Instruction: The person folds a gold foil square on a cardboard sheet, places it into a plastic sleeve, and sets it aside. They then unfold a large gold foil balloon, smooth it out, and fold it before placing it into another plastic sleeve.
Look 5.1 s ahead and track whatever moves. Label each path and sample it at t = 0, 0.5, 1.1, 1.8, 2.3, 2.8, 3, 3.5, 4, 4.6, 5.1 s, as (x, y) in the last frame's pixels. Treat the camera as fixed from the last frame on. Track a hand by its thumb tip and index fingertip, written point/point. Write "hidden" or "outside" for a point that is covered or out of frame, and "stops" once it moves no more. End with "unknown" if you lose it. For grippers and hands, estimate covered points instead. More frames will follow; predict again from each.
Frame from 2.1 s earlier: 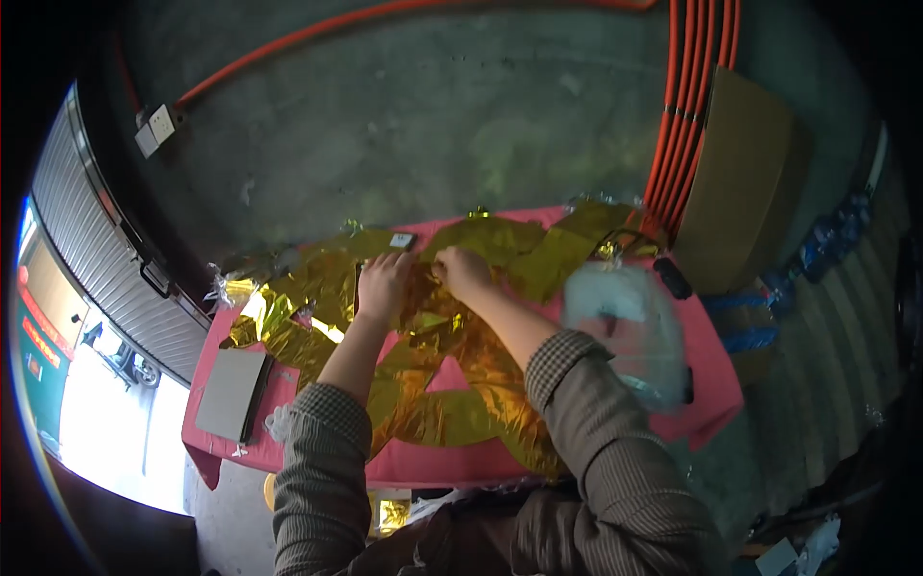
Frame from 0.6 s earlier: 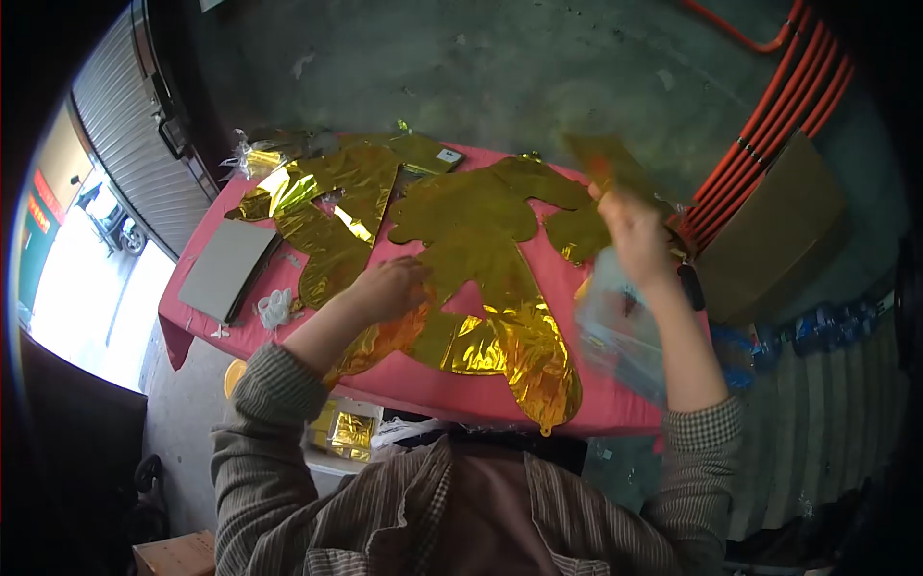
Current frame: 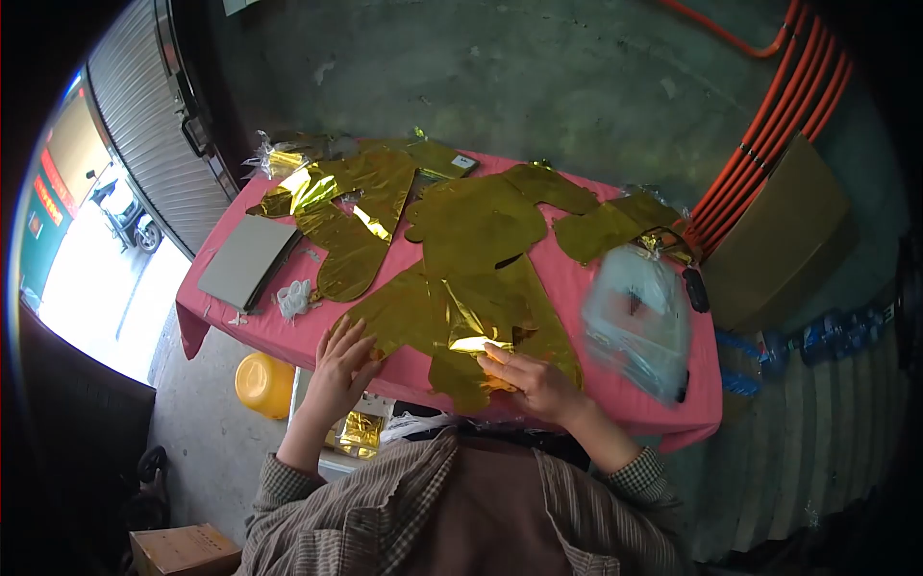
left hand: (377, 364)/(371, 333) (398, 363)/(394, 330) (431, 344)/(430, 309) (429, 324)/(429, 307) (468, 265)/(446, 265) (467, 230)/(454, 231) (455, 228)/(446, 212) unknown
right hand: (499, 386)/(481, 358) (502, 403)/(482, 376) (499, 348)/(502, 311) (479, 374)/(486, 331) (474, 386)/(479, 342) (482, 364)/(490, 321) (480, 363)/(484, 322) unknown

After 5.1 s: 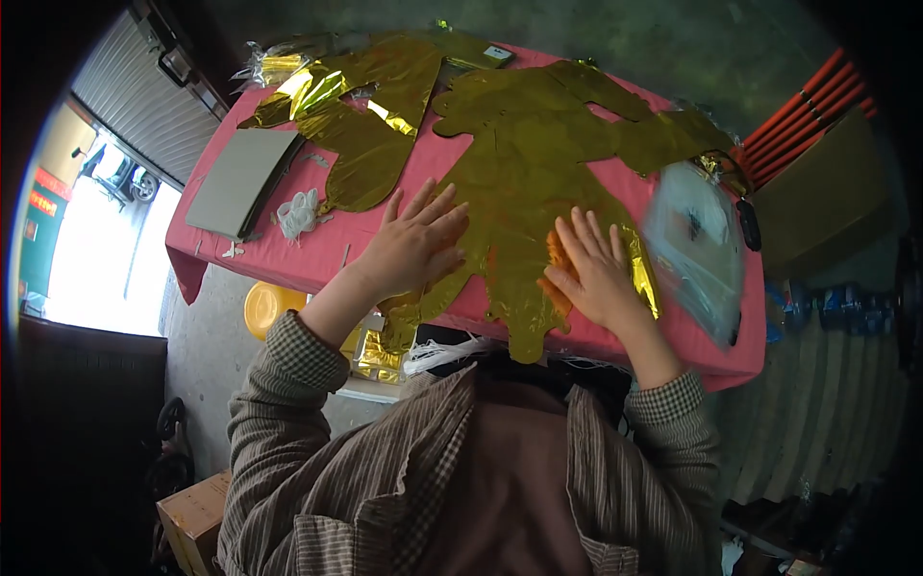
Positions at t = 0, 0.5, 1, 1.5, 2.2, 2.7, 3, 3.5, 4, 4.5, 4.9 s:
left hand: (454, 253)/(463, 205) (459, 259)/(469, 214) (458, 256)/(468, 210) (451, 262)/(459, 217) (496, 217)/(505, 184) (511, 203)/(514, 175) stops

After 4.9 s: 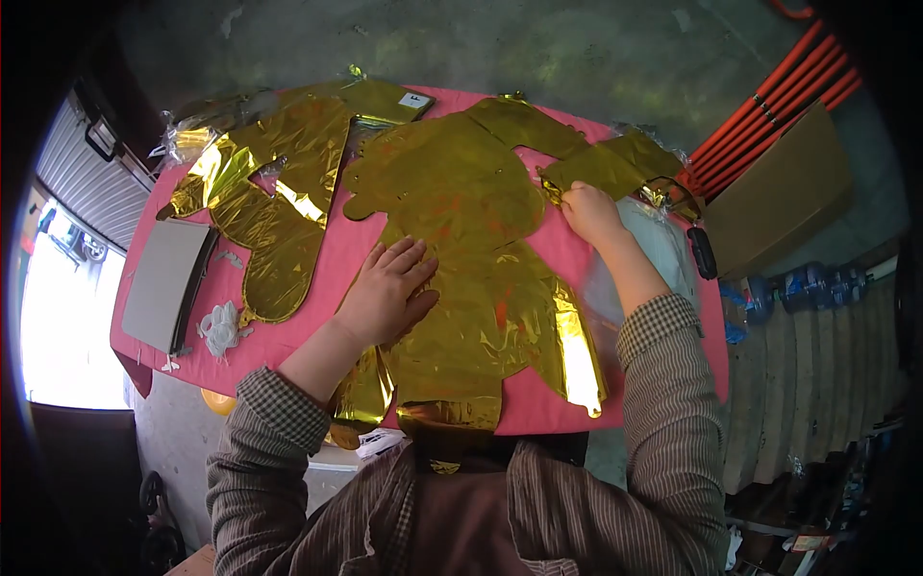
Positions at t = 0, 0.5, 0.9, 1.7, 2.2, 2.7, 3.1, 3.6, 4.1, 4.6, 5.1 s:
gold foil balloon with rounded end: (594, 170) (595, 173) (600, 167) (606, 166) (792, 130) (635, 110) (476, 324) (461, 346) (455, 332) (450, 320) (450, 320)
right hand: (562, 206)/(568, 204) (563, 185)/(577, 193) (550, 184)/(559, 181) (640, 137)/(641, 135) unknown

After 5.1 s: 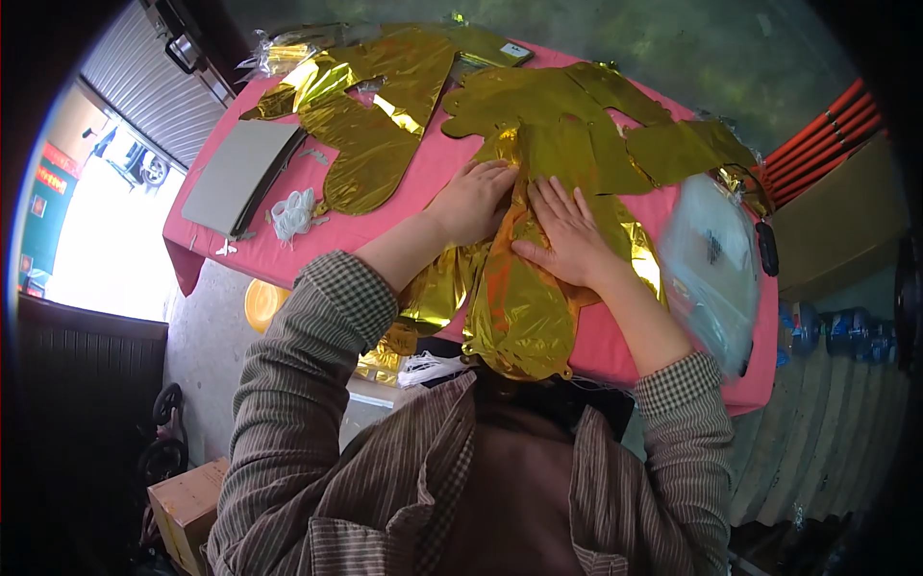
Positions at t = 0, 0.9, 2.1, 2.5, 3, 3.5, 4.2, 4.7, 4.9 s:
left hand: (505, 204)/(513, 174) (480, 221)/(488, 201) (478, 222)/(489, 200) (480, 212)/(492, 184) (546, 188)/(553, 168) (541, 183)/(545, 166) (552, 176)/(553, 172) (557, 195)/(564, 176) (558, 197)/(571, 176)

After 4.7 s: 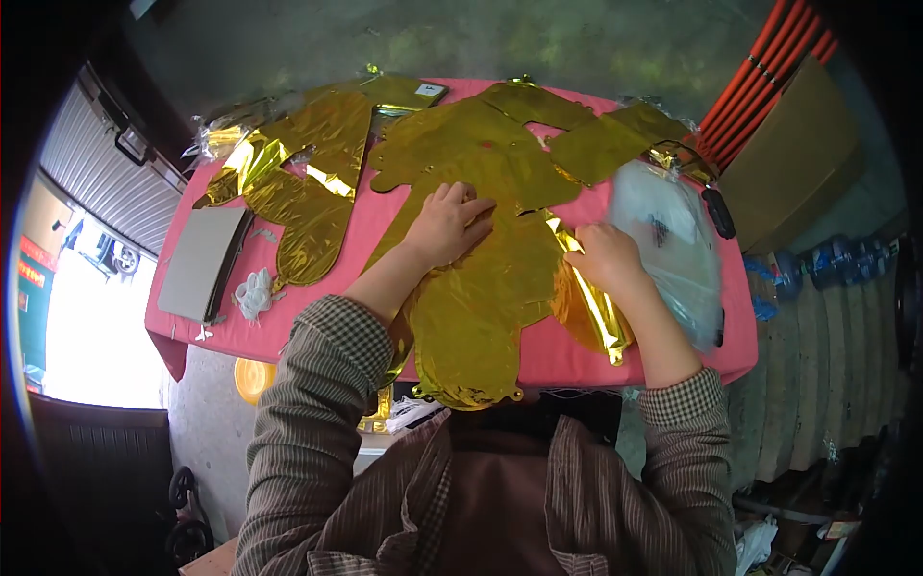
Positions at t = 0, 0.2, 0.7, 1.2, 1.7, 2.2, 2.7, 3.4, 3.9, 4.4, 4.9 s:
gold foil letter A balloon: (473, 281) (475, 282) (472, 286) (453, 277) (456, 271) (450, 273) (440, 279) stops
left hand: (486, 224)/(490, 204) (488, 225)/(497, 202) (487, 227)/(499, 205) (459, 218)/(481, 200) (446, 212)/(475, 194) (446, 228)/(469, 211) (440, 246)/(475, 209) (467, 217)/(476, 199) (459, 218)/(478, 195) (447, 191)/(455, 174) (497, 195)/(502, 171)
right hand: (571, 253)/(585, 240) (569, 249)/(577, 242) (519, 213)/(520, 215) (501, 185)/(515, 154) (462, 194)/(469, 147) (472, 177)/(481, 146) (514, 145)/(516, 121) (481, 263)/(500, 216) (474, 273)/(499, 220) unknown

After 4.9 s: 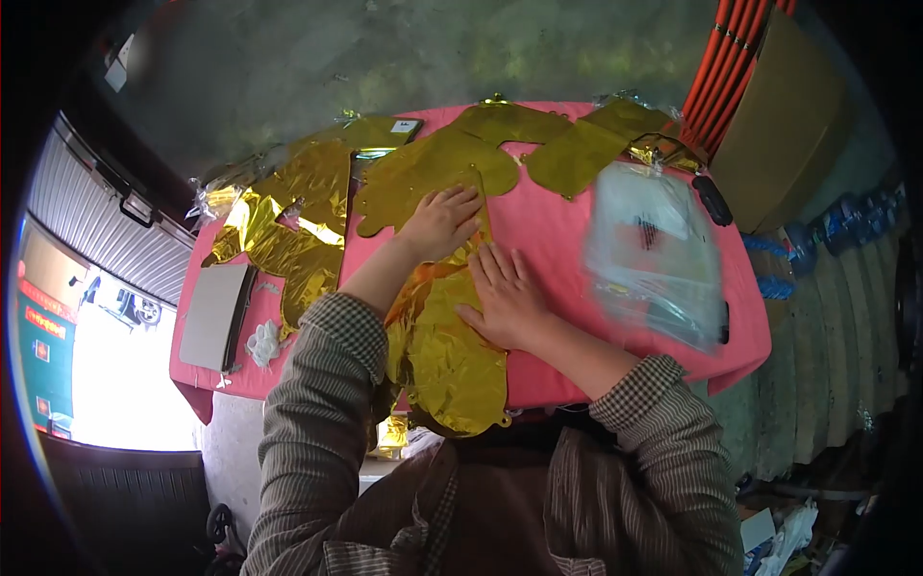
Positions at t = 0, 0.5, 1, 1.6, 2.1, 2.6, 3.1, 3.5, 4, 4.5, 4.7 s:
gold foil letter A balloon: (427, 312) (427, 312) (427, 312) (427, 312) (383, 331) (431, 323) (437, 334) (449, 329) (446, 336) stops
left hand: (475, 224)/(478, 199) (475, 212)/(483, 183) (463, 204)/(469, 174) (341, 400)/(330, 373) (351, 399)/(355, 405) (439, 414)/(426, 407) (417, 349)/(411, 334) (444, 324)/(432, 274) (447, 331)/(433, 275) (415, 388)/(410, 340) (400, 414)/(394, 374)

